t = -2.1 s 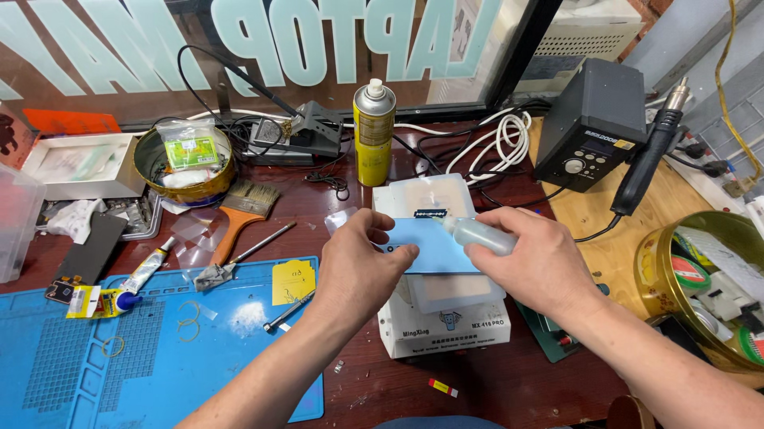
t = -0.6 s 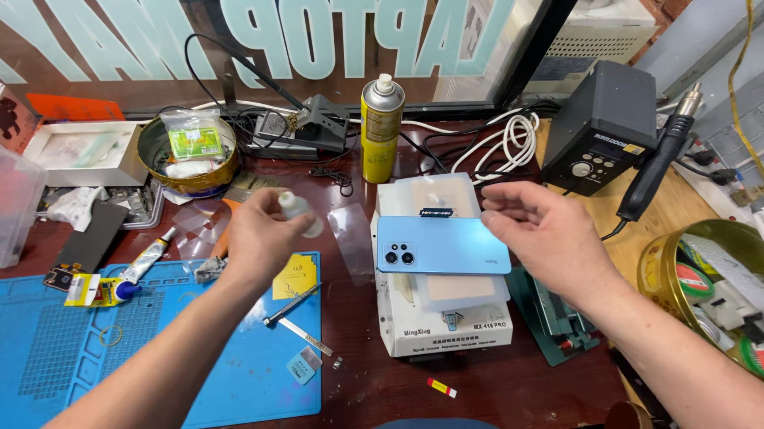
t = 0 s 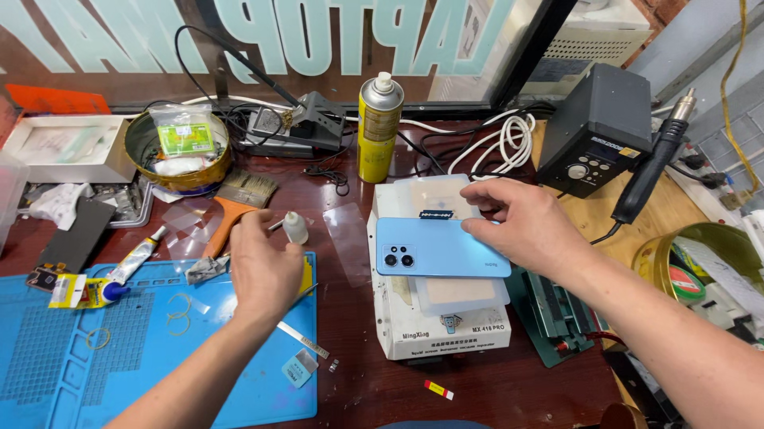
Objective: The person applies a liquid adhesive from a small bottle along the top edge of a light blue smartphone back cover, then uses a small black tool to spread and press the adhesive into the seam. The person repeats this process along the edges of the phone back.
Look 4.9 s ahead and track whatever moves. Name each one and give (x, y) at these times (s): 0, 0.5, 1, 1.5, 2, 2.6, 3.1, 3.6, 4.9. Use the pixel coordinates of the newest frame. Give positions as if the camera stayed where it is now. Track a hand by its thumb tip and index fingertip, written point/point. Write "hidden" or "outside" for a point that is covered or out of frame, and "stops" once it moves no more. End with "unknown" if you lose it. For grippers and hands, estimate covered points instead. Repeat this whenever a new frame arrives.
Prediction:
light blue smartphone: (443, 248) (453, 246) (455, 249) (457, 247) stops
small black razor blade: (436, 214) (435, 212) (441, 215) (463, 215) (476, 216) (481, 215) stops
left hand: (297, 239)/(273, 212) (443, 293)/(413, 213) (444, 289)/(412, 223) (445, 287)/(411, 230) (445, 287)/(411, 229) (445, 287)/(411, 228) (446, 284)/(415, 228) (448, 284)/(416, 227) (448, 286)/(415, 234)
right hand: (467, 226)/(466, 194) (446, 216)/(445, 208) (451, 218)/(453, 212) (474, 220)/(473, 214) (488, 221)/(483, 210) (489, 222)/(484, 211) (533, 225)/(497, 194) (490, 217)/(495, 212) (495, 217)/(498, 212)

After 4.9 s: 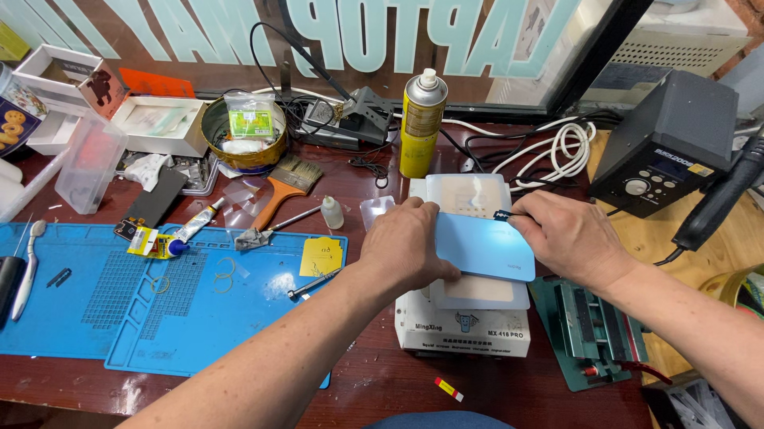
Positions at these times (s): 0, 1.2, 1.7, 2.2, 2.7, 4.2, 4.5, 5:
small black razor blade: (504, 214) (480, 212) (464, 211) (458, 211) stops
left hand: (454, 283)/(428, 228) (444, 272)/(403, 202) (442, 275)/(406, 221) (440, 275)/(400, 223) (441, 276)/(403, 225) (442, 274)/(403, 221) (443, 273)/(402, 219) (443, 274)/(402, 226)
right hand: (513, 220)/(519, 216) (489, 220)/(493, 212) (473, 217)/(477, 214) (466, 215)/(472, 214) (463, 216)/(469, 215) (466, 215)/(468, 205) (468, 210)/(473, 204) (469, 210)/(474, 206)

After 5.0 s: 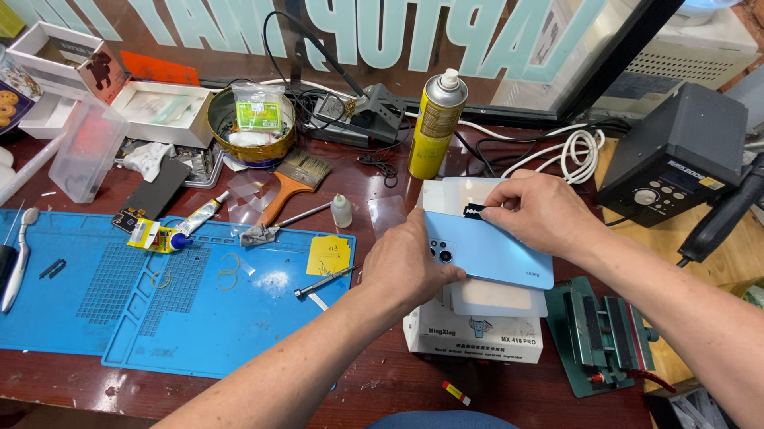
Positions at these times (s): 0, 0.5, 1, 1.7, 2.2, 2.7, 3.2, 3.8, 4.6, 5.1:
light blue smartphone: (485, 250) (485, 251) (485, 249) (484, 250) (486, 248) (447, 203) (466, 276) (460, 291) stops
small black razor blade: (475, 211) (474, 214) (476, 211) (635, 245) (535, 289) (558, 300) (570, 231) (500, 222) (496, 222) (512, 227)
left hand: (462, 280)/(419, 229) (460, 280)/(413, 207) (449, 225)/(422, 205) (447, 228)/(440, 224) (446, 220)/(446, 223) (428, 232)/(448, 209) (459, 281)/(464, 277) (452, 282)/(436, 283) stops
right hand: (487, 215)/(492, 211) (489, 219)/(490, 198) (485, 222)/(488, 211) (638, 254)/(627, 258) (538, 302)/(530, 306) (559, 314)/(552, 306) (564, 242)/(559, 237) (510, 228)/(508, 217) (506, 230)/(503, 220) (521, 237)/(518, 222)

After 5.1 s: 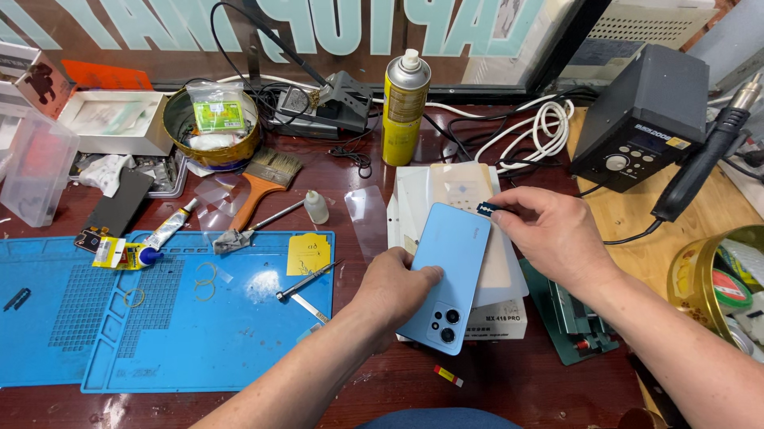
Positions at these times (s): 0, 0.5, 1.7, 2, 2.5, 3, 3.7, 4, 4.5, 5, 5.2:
light blue smartphone: (443, 278) (444, 279) (440, 261) stops
small black razor blade: (487, 209) (486, 210) (481, 197) (481, 197) (482, 197) (480, 199) (476, 196) (472, 196) (471, 195) (460, 191) (458, 191)
left hand: (436, 273)/(419, 272) (437, 273)/(420, 272) (431, 254)/(411, 248) (433, 252)/(417, 250) stops
right hand: (497, 217)/(493, 203) (496, 218)/(491, 205) (490, 202)/(488, 189) (491, 203)/(487, 190) (491, 203)/(487, 189) (490, 204)/(484, 192) (483, 203)/(483, 180) (475, 211)/(479, 178) (486, 205)/(489, 202) (473, 202)/(474, 199) (469, 202)/(471, 201)

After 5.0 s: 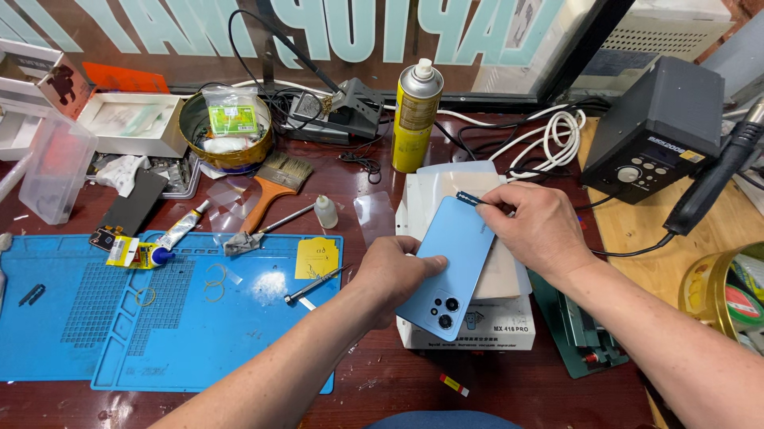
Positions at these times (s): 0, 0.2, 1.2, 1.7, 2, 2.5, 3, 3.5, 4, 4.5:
small translucent squeeze bottle: (326, 212) (326, 212) (324, 209) (352, 178) (455, 199) (503, 233) (506, 231) (519, 235) (467, 219) (328, 193)
left hand: (444, 262)/(425, 255) (444, 262)/(426, 255) (330, 214)/(301, 202) (366, 192)/(346, 179) (475, 221)/(446, 199) (439, 266)/(417, 219) (437, 273)/(422, 220) (436, 271)/(419, 220) (441, 236)/(422, 190) (335, 194)/(313, 173)
right hand: (483, 209)/(483, 206) (479, 208)/(480, 207) (483, 224)/(494, 180) (482, 231)/(498, 210) (451, 241)/(476, 195) (498, 252)/(508, 230) (496, 241)/(509, 231) (520, 250)/(527, 239) (473, 244)/(463, 216) (449, 243)/(451, 218)

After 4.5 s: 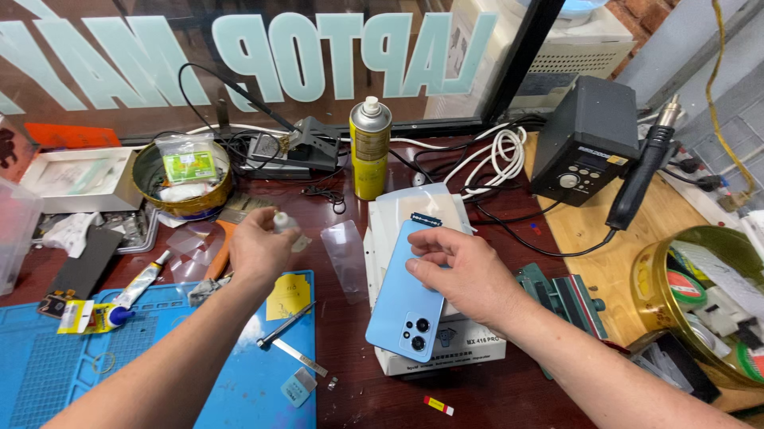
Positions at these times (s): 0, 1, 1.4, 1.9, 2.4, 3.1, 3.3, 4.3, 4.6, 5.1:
light blue smartphone: (406, 291) (416, 291) (417, 285) (419, 283) stops
left hand: (298, 230)/(274, 211) (416, 293)/(384, 242) (440, 316)/(392, 240) (443, 311)/(384, 232) stops
right hand: (411, 267)/(411, 241) (446, 236)/(459, 205) (429, 227)/(429, 214) (426, 227)/(426, 220) (432, 227)/(432, 220) (442, 230)/(440, 222) (435, 228)/(436, 221) (443, 228)/(441, 221) (477, 230)/(444, 192) (437, 226)/(435, 219)

